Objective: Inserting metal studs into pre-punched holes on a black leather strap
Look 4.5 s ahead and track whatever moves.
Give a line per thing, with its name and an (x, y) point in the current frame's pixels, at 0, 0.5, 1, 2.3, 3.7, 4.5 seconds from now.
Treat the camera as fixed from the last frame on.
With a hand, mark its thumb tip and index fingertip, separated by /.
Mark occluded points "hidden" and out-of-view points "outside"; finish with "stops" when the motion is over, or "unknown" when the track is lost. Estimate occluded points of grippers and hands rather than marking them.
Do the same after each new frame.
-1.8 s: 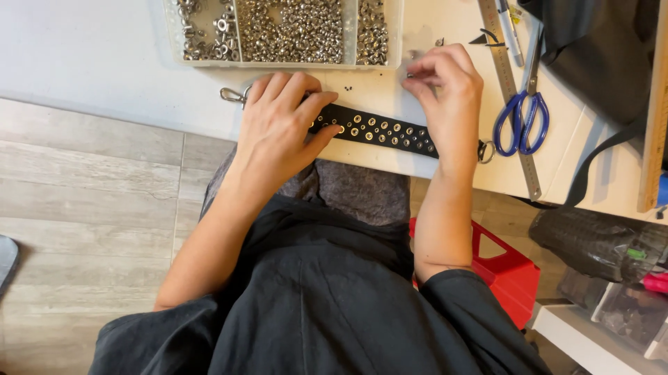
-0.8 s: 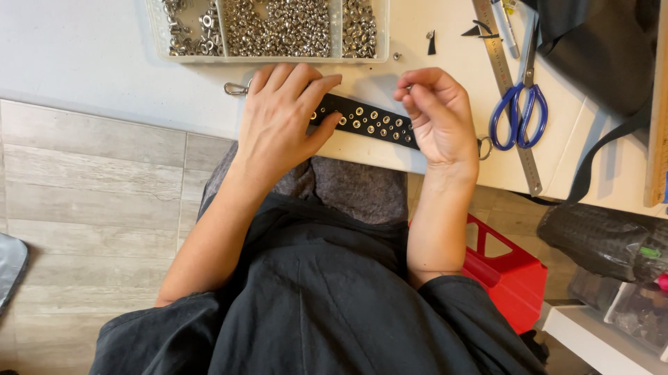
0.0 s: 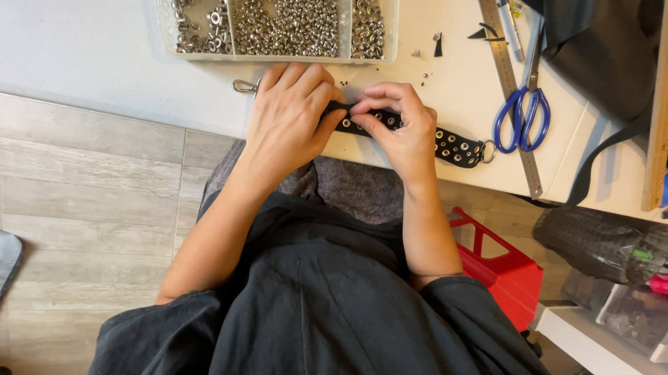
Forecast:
metal stud post: (415, 53) (415, 53) (415, 53) (349, 113) hidden hidden
left hand: (346, 106)/(335, 99) (347, 104)/(333, 100) (333, 116)/(322, 74) (322, 112)/(313, 99) (322, 103)/(310, 106) (245, 99)/(248, 67)
right hand: (351, 114)/(369, 93) (346, 109)/(348, 96) (416, 68)/(411, 57) (354, 112)/(357, 106) (318, 111)/(325, 102) (489, 137)/(496, 116)

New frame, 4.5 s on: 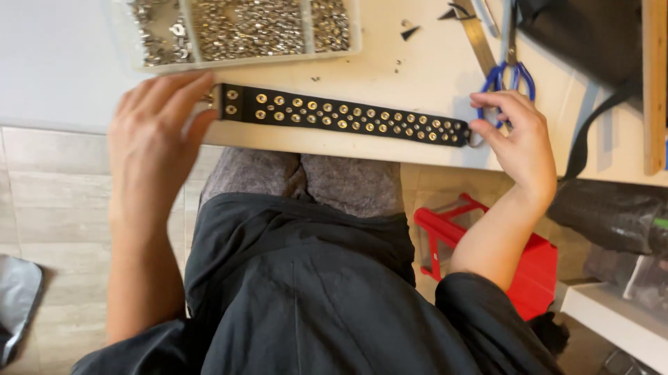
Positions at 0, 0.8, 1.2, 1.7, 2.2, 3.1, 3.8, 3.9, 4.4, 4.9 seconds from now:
black studded leather strap: (339, 116) (346, 108) (330, 119) (323, 114) stops
left hand: (217, 110)/(214, 78) (215, 120)/(203, 113) (183, 109)/(195, 132) (167, 104)/(183, 111) (105, 52)/(95, 35) (76, 44)/(69, 30) (275, 156)/(283, 149) (276, 159)/(284, 150) (251, 145)/(251, 131) (250, 140)/(255, 133)
right hand: (468, 120)/(471, 98) (479, 121)/(485, 115) (465, 123)/(460, 122) (474, 132)/(459, 133) outside outside (375, 69)/(378, 66) (379, 67)/(381, 66) (248, 113)/(252, 117) (254, 126)/(261, 127)

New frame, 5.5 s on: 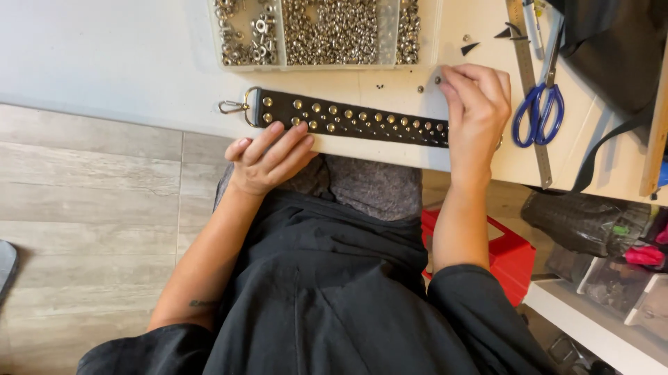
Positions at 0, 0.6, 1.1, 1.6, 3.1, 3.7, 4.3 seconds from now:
round metal stud cap: (437, 79) (343, 126) stops
round metal stud cap: (421, 89) (421, 89) (421, 89) (415, 98) (359, 132) stops
left hand: (313, 150)/(312, 141) (328, 154)/(323, 130) (327, 153)/(324, 130) (333, 157)/(348, 149) (330, 156)/(346, 147) (331, 154)/(348, 146) (334, 153)/(347, 145)
right hand: (444, 81)/(447, 68) (342, 123)/(344, 130) (345, 135)/(344, 135) (413, 99)/(416, 98) outside (399, 34)/(415, 28) (393, 60)/(404, 43)

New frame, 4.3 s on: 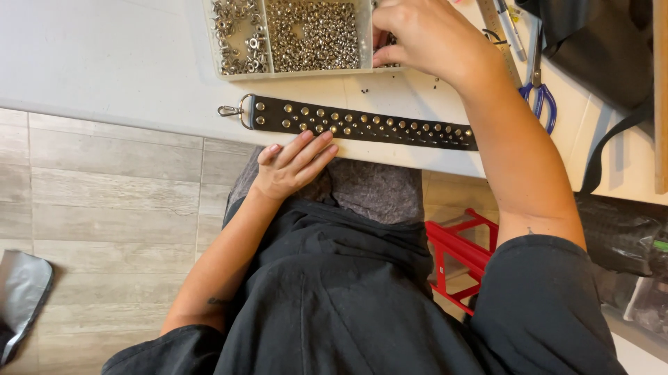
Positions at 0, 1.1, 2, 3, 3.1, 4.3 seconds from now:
round metal stud cap: hidden hidden (400, 96) (400, 96) (400, 96) (374, 133)
left hand: (326, 154)/(337, 145) (325, 156)/(335, 148) (332, 160)/(351, 150) stops
right hand: (375, 66)/(383, 51) (431, 85)/(429, 78) (356, 127)/(358, 127) (354, 137)/(354, 134) (355, 140)/(355, 134) (372, 133)/(375, 136)

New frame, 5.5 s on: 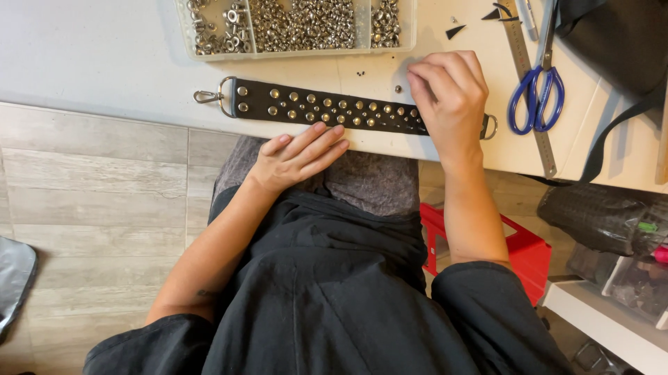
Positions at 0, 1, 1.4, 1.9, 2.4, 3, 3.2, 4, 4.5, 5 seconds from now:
round metal stud cap: (409, 73) (384, 121) stops
round metal stud cap: (412, 73) (412, 73) (412, 73) (402, 120) (402, 124) stops
round metal stud cap: (398, 89) (398, 89) (398, 89) (398, 89) (398, 89) (398, 89) (398, 89) (413, 125) stops
right hand: (409, 70)/(414, 69) (381, 123)/(383, 125) (406, 112)/(404, 103) (406, 116)/(410, 116) (402, 120)/(403, 119) (390, 132)/(395, 126) (391, 131)/(395, 124) (415, 121)/(417, 123) (410, 127)/(409, 128) (417, 75)/(425, 59)

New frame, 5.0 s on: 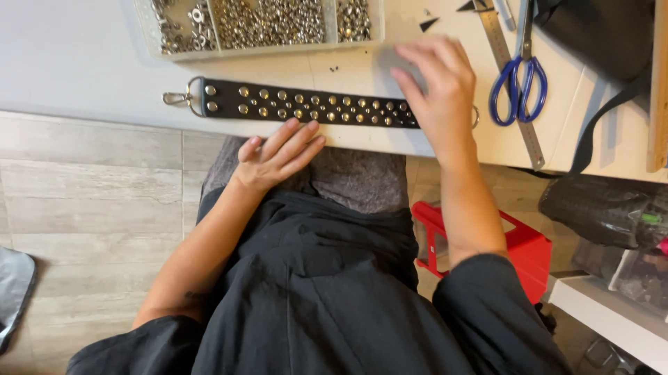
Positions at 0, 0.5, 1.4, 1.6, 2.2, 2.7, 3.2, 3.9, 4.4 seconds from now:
small metal stud piece: (367, 52) (367, 52) (373, 56) (381, 53) (387, 71) outside outside hidden hidden
left hand: (313, 142)/(324, 138) (314, 140)/(319, 140) (311, 148)/(317, 145) (305, 143)/(322, 146) (297, 144)/(325, 141) (307, 142)/(316, 136) (304, 148)/(309, 137) (306, 140)/(318, 140) (315, 145)/(320, 142)
right hand: (388, 73)/(396, 57) (400, 37)/(406, 44) (378, 46)/(383, 40) (378, 47)/(387, 31) (389, 57)/(387, 52) outside outside (347, 32)/(350, 11) (398, 24)/(410, 21)

